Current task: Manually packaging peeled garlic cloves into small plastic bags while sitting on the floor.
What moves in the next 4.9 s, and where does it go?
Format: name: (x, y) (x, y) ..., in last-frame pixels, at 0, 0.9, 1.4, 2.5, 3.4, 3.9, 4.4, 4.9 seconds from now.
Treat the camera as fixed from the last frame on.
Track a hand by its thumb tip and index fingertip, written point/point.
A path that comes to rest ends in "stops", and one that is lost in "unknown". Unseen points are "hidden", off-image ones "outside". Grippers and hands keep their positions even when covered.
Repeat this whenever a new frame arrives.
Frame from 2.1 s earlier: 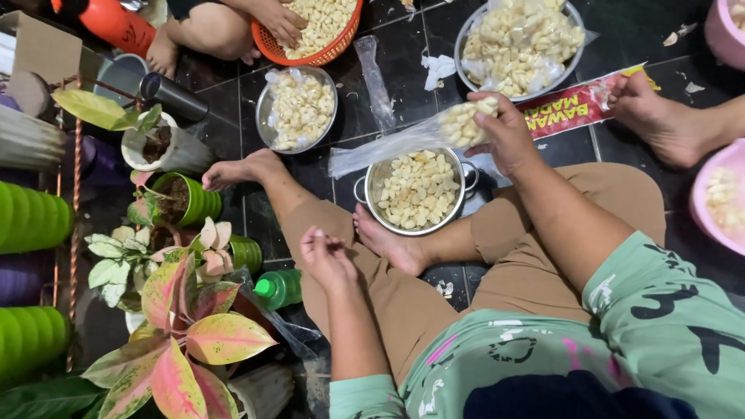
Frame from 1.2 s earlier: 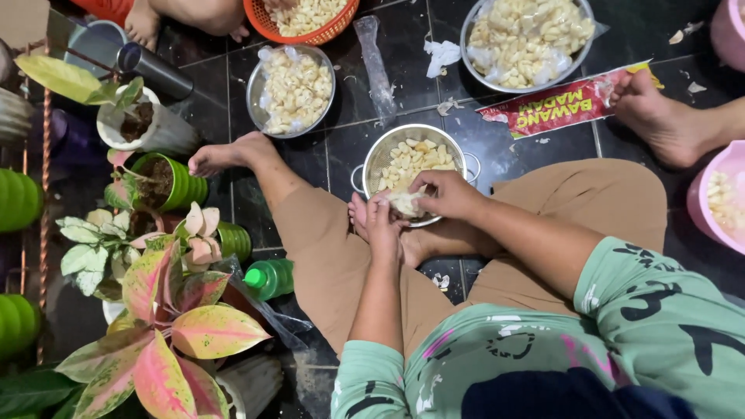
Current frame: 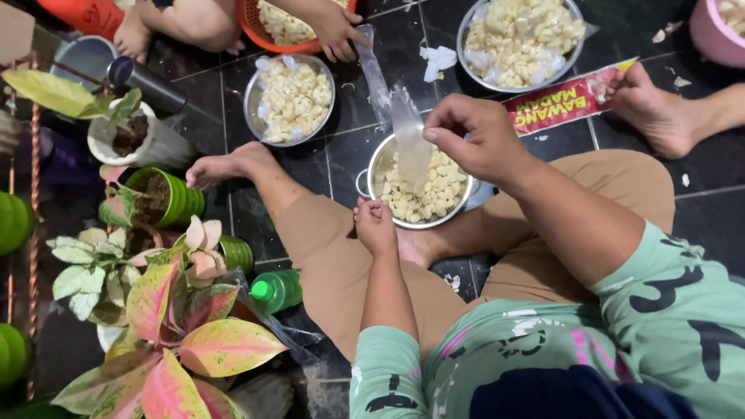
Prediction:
clear plastic garlic bag: (410, 145) (453, 107) (446, 122) hidden hidden hidden hidden hidden
clear plastic garlic bag: hidden hidden hidden (542, 40) (399, 197) (394, 196) (401, 193) (427, 193)
left hand: (387, 203)/(382, 205) (383, 202)/(380, 204) (381, 203)/(380, 206) (435, 209)/(425, 190) (417, 205)/(371, 183) (409, 209)/(374, 189) (416, 208)/(397, 194) (422, 209)/(411, 198)
right hand: (427, 136)/(428, 136) (537, 91)/(546, 83) (529, 78)/(547, 60) (545, 51)/(547, 55) (450, 158)/(450, 173) (399, 199)/(406, 196) (406, 204)/(405, 194) (453, 113)/(447, 121)

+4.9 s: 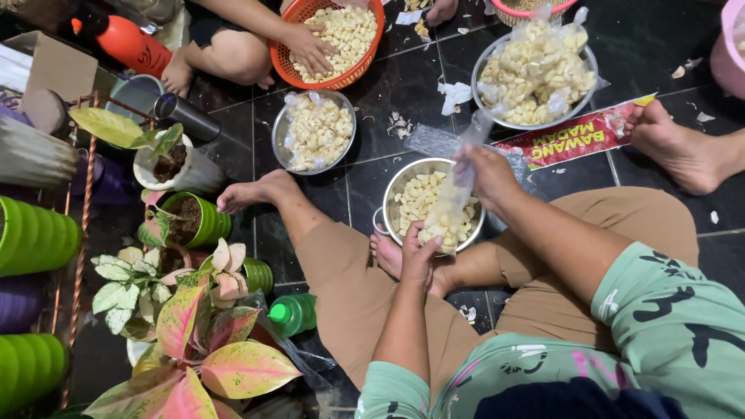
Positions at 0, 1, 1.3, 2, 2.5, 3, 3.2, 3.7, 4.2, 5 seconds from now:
clear plastic garlic bag: (443, 221) (409, 229) (370, 227) (416, 215) (427, 209) (422, 207) (434, 180) (455, 108) hidden hidden
left hand: (438, 236)/(428, 225) (382, 236)/(390, 229) (389, 235)/(363, 218) (425, 228)/(402, 201) (402, 214)/(398, 213) (402, 212)/(400, 214) (402, 221)/(393, 211) (454, 233)/(437, 205) (467, 232)/(445, 212) (460, 289)/(458, 290)
right hand: (469, 146)/(463, 154) (487, 116)/(486, 130) (458, 150)/(458, 159) (427, 199)/(424, 192) (435, 188)/(433, 182) (423, 215)/(409, 203) (443, 172)/(442, 169) (485, 134)/(486, 126) (445, 176)/(436, 157) (430, 227)/(414, 225)

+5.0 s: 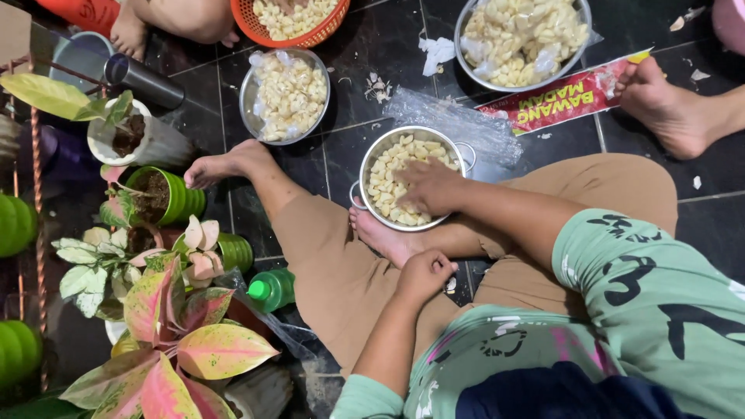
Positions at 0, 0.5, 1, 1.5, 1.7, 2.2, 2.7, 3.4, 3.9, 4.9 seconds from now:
left hand: (451, 269)/(448, 269) (443, 251)/(442, 252) (440, 250)/(441, 250) (438, 251)/(438, 250) (437, 249)/(438, 249) (437, 250)/(438, 250) (436, 249)/(437, 249) (434, 248)/(435, 246) (438, 252)/(436, 236) (432, 248)/(424, 224)
right hand: (418, 206)/(402, 203) (421, 183)/(405, 170) (418, 180)/(416, 174) (423, 175)/(421, 169) (409, 205)/(393, 200) (408, 186)/(399, 186) (411, 205)/(405, 203) (423, 212)/(409, 209) (436, 205)/(426, 209) (428, 211)/(415, 198)

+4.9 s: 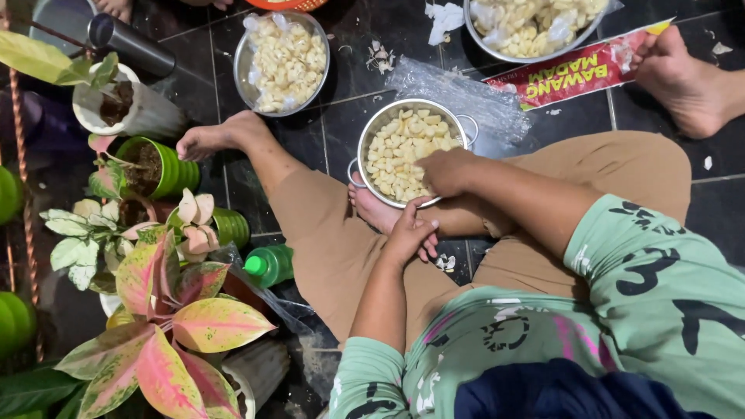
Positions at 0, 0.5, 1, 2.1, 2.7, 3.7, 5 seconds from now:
clear plastic garlic bag: hidden hidden hidden hidden hidden outside (418, 208)
left hand: (434, 223)/(427, 198) (436, 224)/(430, 202) (434, 222)/(423, 203) (436, 221)/(429, 201) (435, 220)/(429, 201) (434, 219)/(427, 195) (436, 216)/(409, 187)
right hand: (430, 185)/(417, 172) (411, 168)/(396, 151) (414, 186)/(396, 187) (439, 157)/(425, 152) (438, 161)/(434, 155) (547, 12)/(563, 8) (419, 199)/(406, 192)

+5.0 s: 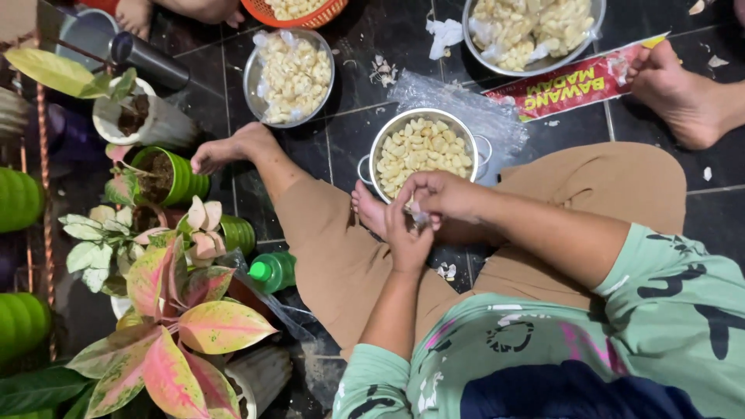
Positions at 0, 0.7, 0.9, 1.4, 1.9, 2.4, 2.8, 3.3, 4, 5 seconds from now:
clear plastic garlic bag: (417, 214) (429, 229) (421, 218) (417, 223) (419, 218) (437, 219) (424, 222) (417, 224) (429, 227) (378, 206)
left hand: (434, 223)/(409, 194) (422, 215)/(424, 215) (410, 213)/(410, 206) (401, 210)/(401, 208) (389, 212)/(405, 201) (431, 217)/(427, 211) (422, 220)/(424, 208) (393, 207)/(408, 209) (415, 210)/(430, 214) (367, 211)/(354, 195)
right hand: (418, 205)/(405, 198) (419, 211)/(411, 208) (417, 201)/(409, 200) (416, 212)/(410, 210) (419, 204)/(421, 204) (426, 158)/(421, 149) (407, 217)/(412, 206) (422, 163)/(422, 157) (418, 194)/(414, 184) (451, 102)/(451, 109)

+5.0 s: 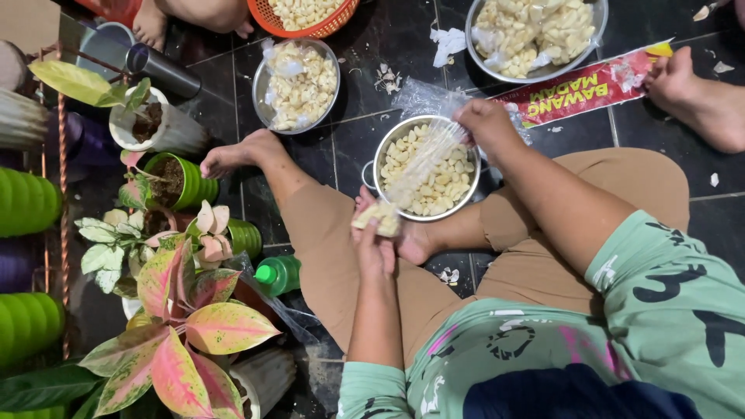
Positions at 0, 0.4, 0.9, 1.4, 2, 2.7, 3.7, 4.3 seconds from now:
clear plastic garlic bag: (385, 213) (365, 196) (403, 190) (418, 190) (430, 184) (565, 90) hidden (454, 154)
left hand: (374, 218)/(363, 202) (375, 210)/(342, 188) (413, 207)/(385, 176) (390, 193)/(388, 194) (452, 240)/(452, 243) (450, 201)/(450, 189) (466, 222)/(460, 220) (486, 226)/(474, 231)
right hand: (457, 111)/(457, 117) (441, 129)/(444, 101) (414, 183)/(408, 168) (418, 168)/(414, 162) (431, 158)/(426, 153) (606, 21)/(609, 5) (450, 154)/(450, 150) (436, 137)/(438, 136)

